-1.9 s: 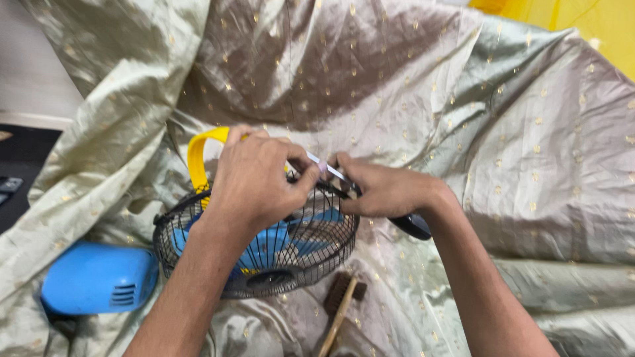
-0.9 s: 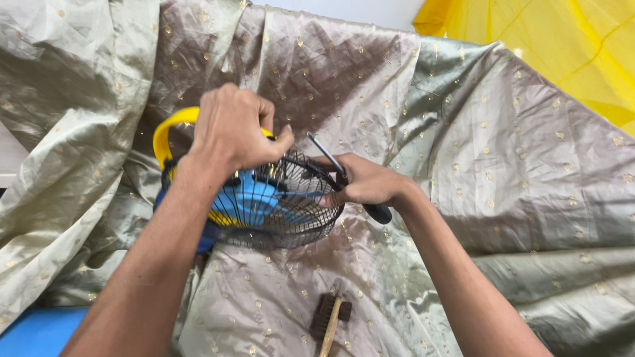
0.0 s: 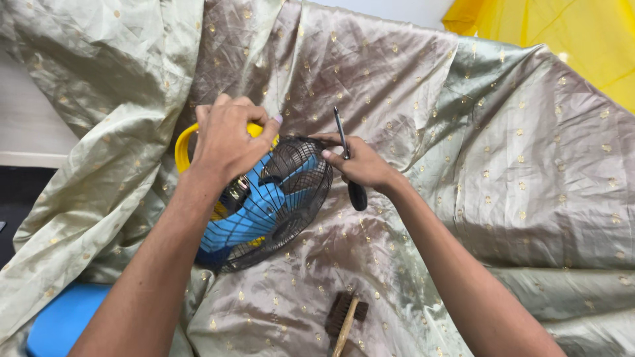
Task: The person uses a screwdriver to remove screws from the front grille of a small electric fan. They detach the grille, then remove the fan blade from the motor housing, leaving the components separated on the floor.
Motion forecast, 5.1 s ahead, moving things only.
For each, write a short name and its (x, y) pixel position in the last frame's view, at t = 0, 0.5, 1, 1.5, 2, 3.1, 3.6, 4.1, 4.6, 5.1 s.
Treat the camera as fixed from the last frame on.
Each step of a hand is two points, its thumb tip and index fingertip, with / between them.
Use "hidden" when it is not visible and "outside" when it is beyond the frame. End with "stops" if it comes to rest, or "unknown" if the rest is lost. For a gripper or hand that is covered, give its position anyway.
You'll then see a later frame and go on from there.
small fan with black grille, blue blades and yellow arm: (258, 198) (252, 182) (247, 191) (260, 185) (237, 186) (368, 221) (367, 225) (352, 218) (336, 226) (355, 224)
black-handled screwdriver: (347, 159) (341, 175) (312, 200) (329, 179) (343, 191) (466, 250) (470, 246) (452, 231) (431, 229) (473, 243)
left hand: (276, 126)/(266, 132) (262, 149)/(251, 125) (278, 151)/(279, 163) (252, 116)/(237, 117) (216, 93)/(215, 119) (409, 158)/(392, 163) (411, 203)/(375, 171) (380, 190)/(345, 159) (355, 164)/(339, 177) (395, 137)/(391, 152)
right hand: (327, 158)/(316, 141) (328, 171)/(330, 141) (284, 201)/(283, 174) (329, 190)/(322, 193) (344, 201)/(334, 200) (468, 258)/(457, 236) (474, 260)/(461, 239) (456, 251)/(446, 223) (434, 247)/(425, 219) (476, 259)/(464, 233)

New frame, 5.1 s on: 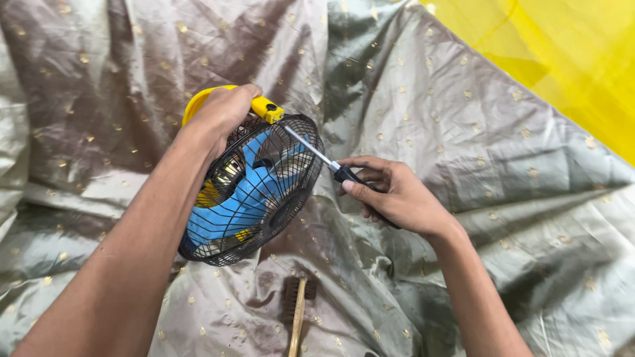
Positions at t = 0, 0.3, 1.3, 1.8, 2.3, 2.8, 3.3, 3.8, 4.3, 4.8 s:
small fan with black grille, blue blades and yellow arm: (248, 186) (286, 184) (276, 198) (279, 198) (274, 190) (274, 205) (271, 195) (274, 179) stops
black-handled screwdriver: (342, 174) (403, 178) (360, 188) (353, 187) (322, 127) (319, 139) (311, 150) (186, 212) (129, 286) (139, 268)
small metal screw: hidden hidden hidden hidden hidden hidden (291, 149) (146, 207) (29, 320) hidden
left hand: (257, 86)/(263, 104) (325, 81)/(329, 99) (294, 123)/(297, 130) (298, 125)/(302, 130) (265, 123)/(259, 125) (271, 137)/(268, 133) (280, 139)/(277, 132) (123, 206)/(117, 207) (52, 288)/(51, 301) (73, 275)/(68, 275)
right hand: (345, 187)/(336, 166) (405, 195)/(397, 170) (360, 202)/(356, 181) (355, 202)/(350, 183) (296, 130)/(303, 145) (292, 142)/(299, 146) (285, 153)/(283, 163) (165, 233)/(167, 216) (121, 302)/(124, 287) (134, 283)/(132, 266)

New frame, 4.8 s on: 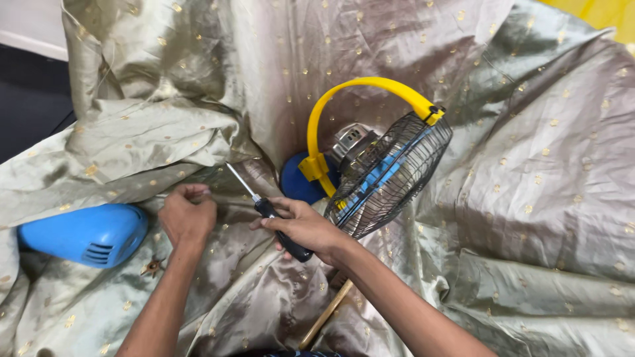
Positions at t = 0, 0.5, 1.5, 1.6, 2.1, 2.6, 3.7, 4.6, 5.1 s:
small fan with black grille, blue blades and yellow arm: (377, 167) (391, 234) (378, 235) (376, 238) (432, 237) (459, 226) (458, 219) (461, 217) (462, 215)
black-handled screwdriver: (265, 208) (497, 213) (489, 260) (492, 257) (622, 188) (614, 142) outside (567, 260) (558, 258)
left hand: (207, 190)/(203, 188) (403, 174)/(385, 179) (437, 257)/(397, 198) (430, 247)/(385, 199) (476, 201)/(449, 212) (461, 172)/(434, 181) (474, 202)/(447, 148) (538, 183)/(560, 158) (536, 181)/(557, 158)
right hand: (261, 220)/(257, 203) (470, 221)/(468, 220) (457, 260)/(468, 261) (458, 262)/(472, 261) (555, 222)/(588, 213) (550, 165)/(587, 162) (607, 184)/(598, 203) (568, 265)/(548, 263) (561, 264)/(541, 267)

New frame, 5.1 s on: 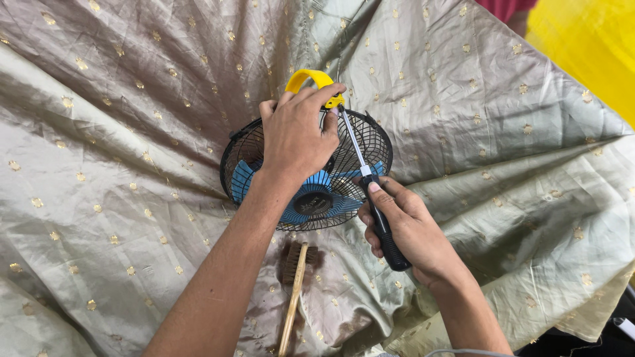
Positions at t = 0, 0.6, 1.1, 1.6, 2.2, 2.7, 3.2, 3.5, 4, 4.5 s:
black-handled screwdriver: (369, 181) (376, 173) (379, 166) (388, 163) (379, 177) (372, 182) (374, 175) (371, 180) (372, 176) (375, 173)
left hand: (334, 116)/(341, 88) (329, 119)/(341, 89) (329, 113)/(337, 77) (327, 113)/(336, 78) (326, 125)/(338, 94) (327, 127)/(336, 90) (329, 129)/(339, 89) stops
right hand: (371, 187)/(362, 194) (371, 176)/(382, 152) (402, 181)/(376, 172) (392, 183)/(396, 148) (403, 189)/(375, 190) (397, 192)/(376, 201) (398, 186)/(386, 196) (378, 195)/(364, 176) (399, 190)/(381, 187) (399, 181)/(391, 197)

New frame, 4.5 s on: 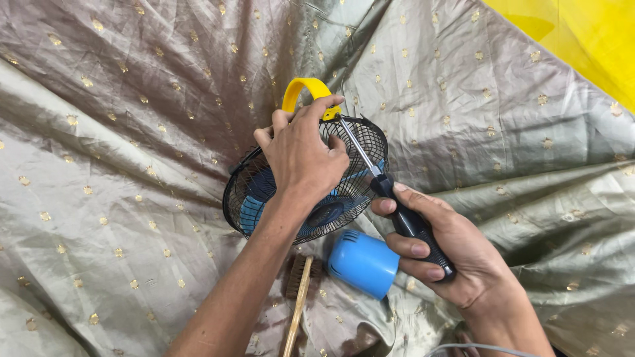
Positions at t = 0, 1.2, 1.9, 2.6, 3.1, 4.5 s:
black-handled screwdriver: (381, 182) (385, 172) (376, 169) (386, 166) (385, 169) (390, 173)
left hand: (334, 142)/(339, 98) (333, 133)/(315, 110) (339, 133)/(316, 114) (341, 135)/(314, 111) (332, 137)/(323, 113) (336, 147)/(335, 118)
right hand: (406, 190)/(397, 206) (390, 195)/(404, 175) (401, 175)/(363, 175) (386, 181)/(402, 158) (431, 179)/(389, 185) (417, 180)/(380, 181)

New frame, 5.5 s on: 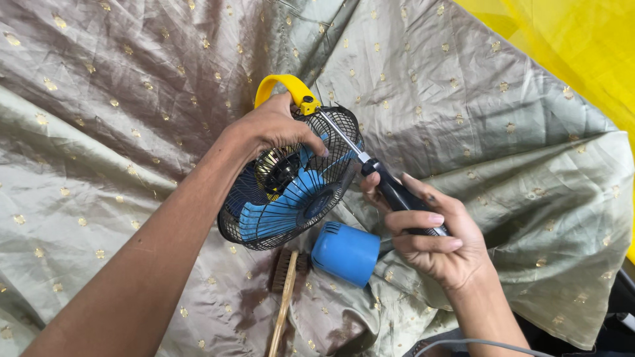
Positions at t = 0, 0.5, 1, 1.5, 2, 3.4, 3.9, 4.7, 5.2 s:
black-handled screwdriver: (370, 166) (368, 173) (371, 183) (373, 174) (364, 182) (368, 164) (381, 149) (374, 170) (367, 175)
left hand: (322, 153)/(312, 114) (319, 157)/(298, 114) (326, 158)/(311, 116) (325, 159)/(302, 110) (322, 160)/(299, 112) (314, 93)/(309, 114) (313, 93)/(309, 114) (319, 99)/(316, 120) (314, 98)/(315, 119)
right hand: (409, 172)/(375, 176) (369, 201)/(366, 160) (369, 210)/(373, 166) (409, 185)/(404, 189) (373, 196)/(380, 188) (390, 181)/(368, 177) (400, 182)/(389, 139) (415, 177)/(387, 181) (377, 188)/(363, 169)

